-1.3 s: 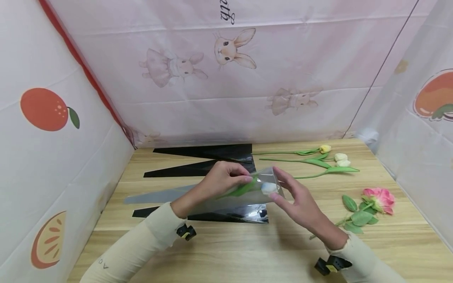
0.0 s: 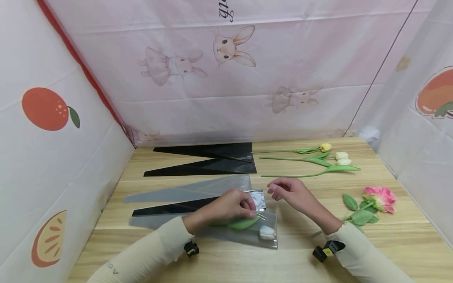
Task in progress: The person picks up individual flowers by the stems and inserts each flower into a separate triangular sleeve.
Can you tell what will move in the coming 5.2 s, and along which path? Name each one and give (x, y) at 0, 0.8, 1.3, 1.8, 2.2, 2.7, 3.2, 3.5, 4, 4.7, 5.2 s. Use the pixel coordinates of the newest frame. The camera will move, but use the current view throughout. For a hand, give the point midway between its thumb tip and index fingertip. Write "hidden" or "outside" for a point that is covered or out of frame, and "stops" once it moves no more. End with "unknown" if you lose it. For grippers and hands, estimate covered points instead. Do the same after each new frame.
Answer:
black triangular flower sleeve: (195, 206) (195, 206) (195, 206) (222, 210) (224, 209) (224, 209) (225, 209) (224, 208) (224, 207) stops
left hand: (252, 214) (250, 213) (247, 199) (245, 196) (244, 198) (246, 199) (248, 198) (253, 195) (252, 194) (249, 191) (250, 191)
right hand: (266, 186) (263, 192) (262, 195) (262, 198) (261, 200) (260, 200) (258, 200) (258, 198) (257, 198) (262, 196) (260, 201)

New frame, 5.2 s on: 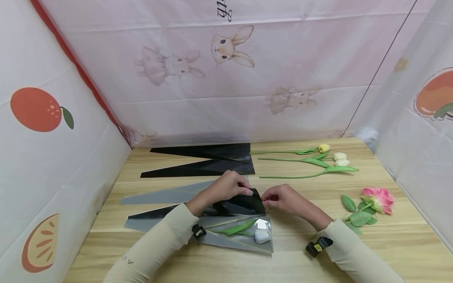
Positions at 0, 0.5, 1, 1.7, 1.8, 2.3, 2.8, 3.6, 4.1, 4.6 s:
black triangular flower sleeve: (221, 208) (223, 208) (223, 205) (226, 198) (226, 198) (224, 195) (224, 191) (227, 189) (228, 188) (229, 186)
left hand: (249, 193) (252, 194) (245, 189) (246, 183) (246, 182) (245, 182) (246, 178) stops
right hand: (259, 203) (254, 198) (257, 191) (252, 180) (251, 180) (253, 186) (253, 188) (256, 189) (262, 190) (280, 187)

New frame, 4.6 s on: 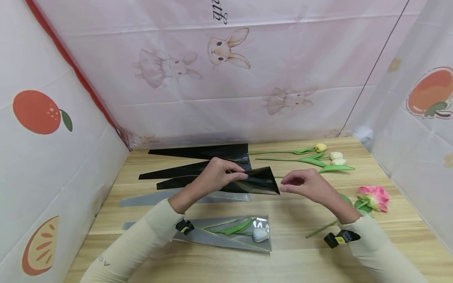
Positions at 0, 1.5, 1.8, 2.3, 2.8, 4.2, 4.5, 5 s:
cream white tulip: (319, 171) (317, 173) (318, 174) (319, 173) (324, 175) (328, 147) (328, 147) (323, 139)
left hand: (243, 176) (240, 177) (240, 179) (240, 179) (241, 179) (238, 173) (240, 172) (240, 168)
right hand: (277, 186) (314, 175) (316, 175) (317, 172) (323, 169) (332, 141) (333, 140) (326, 134)

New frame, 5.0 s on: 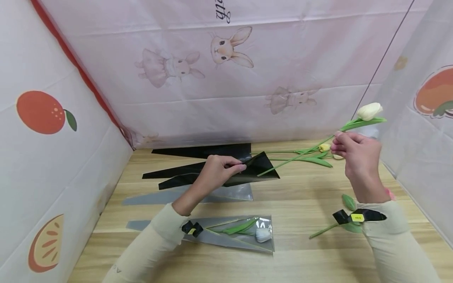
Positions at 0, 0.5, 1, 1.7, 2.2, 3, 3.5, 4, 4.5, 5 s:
cream white tulip: (327, 140) (315, 135) (300, 139) (278, 148) (269, 152) (264, 156) (259, 160) (258, 160) (256, 162) (257, 167)
left hand: (242, 167) (238, 161) (236, 161) (236, 159) (238, 158) stops
right hand: (329, 134) (318, 131) (302, 136) (280, 145) (272, 150) (262, 156) (256, 160) (251, 156) (252, 168) (248, 171)

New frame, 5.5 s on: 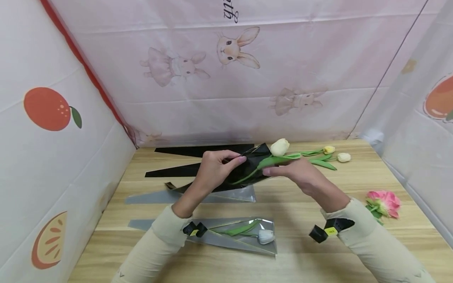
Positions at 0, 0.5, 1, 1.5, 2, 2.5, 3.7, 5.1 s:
black triangular flower sleeve: (230, 178) (232, 176) (230, 173) (232, 177) (233, 181) (232, 183) (229, 185) (227, 187)
cream white tulip: (260, 166) (264, 165) (263, 166) (267, 172) (269, 175) (264, 178) (251, 179) (250, 184)
left hand: (242, 159) (242, 161) (239, 159) (244, 163) (247, 165) (249, 168) stops
right hand: (260, 167) (279, 170) (288, 164) (302, 135) (296, 136) (289, 140) (269, 143) (263, 147)

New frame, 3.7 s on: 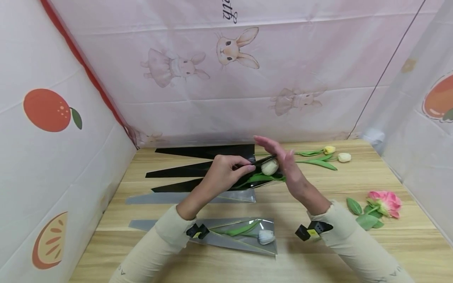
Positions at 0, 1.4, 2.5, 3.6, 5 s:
black triangular flower sleeve: (230, 185) (227, 187) (220, 208) (219, 215) (218, 209)
cream white tulip: (251, 179) (251, 183) (243, 206) (239, 217) (239, 214)
grey triangular flower sleeve: (216, 197) (216, 197) (216, 197) (216, 197) (186, 190)
left hand: (251, 168) (249, 170) (244, 194) (242, 199) (232, 185)
right hand: (270, 142) (263, 146) (257, 170) (255, 183) (250, 190)

